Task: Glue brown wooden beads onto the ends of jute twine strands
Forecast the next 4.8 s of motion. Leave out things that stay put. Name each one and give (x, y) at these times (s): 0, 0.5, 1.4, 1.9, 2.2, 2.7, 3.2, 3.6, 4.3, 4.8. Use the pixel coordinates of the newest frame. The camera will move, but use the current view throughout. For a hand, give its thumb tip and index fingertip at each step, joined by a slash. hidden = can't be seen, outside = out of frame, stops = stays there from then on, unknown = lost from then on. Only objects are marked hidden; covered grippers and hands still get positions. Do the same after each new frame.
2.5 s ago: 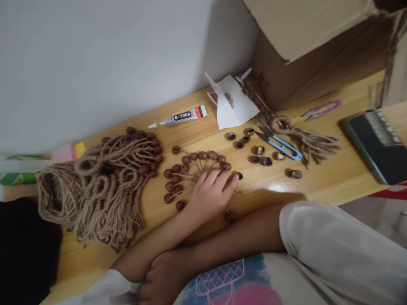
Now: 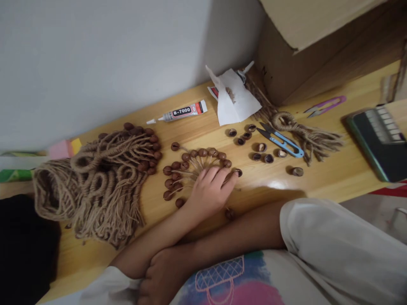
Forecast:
dark brown wooden bead: (238, 172) (238, 173) (231, 181) (231, 182) (231, 181) (233, 180) stops
left hand: (230, 184)/(236, 175) (231, 183)/(236, 175) (232, 185)/(230, 185) (232, 185)/(231, 183) (232, 186)/(230, 184) (233, 187)/(232, 183) (228, 185)/(231, 185) (234, 190)/(233, 188) (230, 187)/(235, 185) (230, 186)/(234, 185)

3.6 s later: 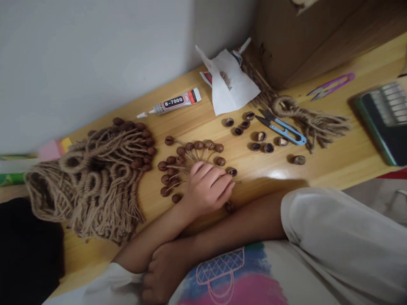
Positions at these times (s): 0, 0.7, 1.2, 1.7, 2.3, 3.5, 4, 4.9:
dark brown wooden bead: (231, 172) (234, 172) (234, 172) (235, 171) (237, 170) (238, 169) stops
left hand: (232, 183)/(231, 181) (228, 180)/(234, 178) (228, 179)/(233, 178) (229, 179)/(234, 177) (229, 179)/(236, 175) stops

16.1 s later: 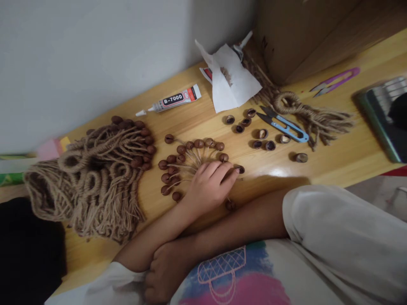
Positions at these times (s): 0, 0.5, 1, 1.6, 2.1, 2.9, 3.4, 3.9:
left hand: (231, 178)/(237, 172) (231, 178)/(239, 171) (231, 178)/(239, 171) (230, 179)/(239, 171) (232, 179)/(237, 171) (233, 184)/(240, 182) (217, 157)/(227, 154) (229, 164)/(227, 157)
right hand: (150, 295)/(160, 290) (150, 293)/(159, 289) (150, 293)/(159, 289) (151, 295)/(159, 288) (160, 287)/(165, 281) (219, 179)/(213, 176) unknown

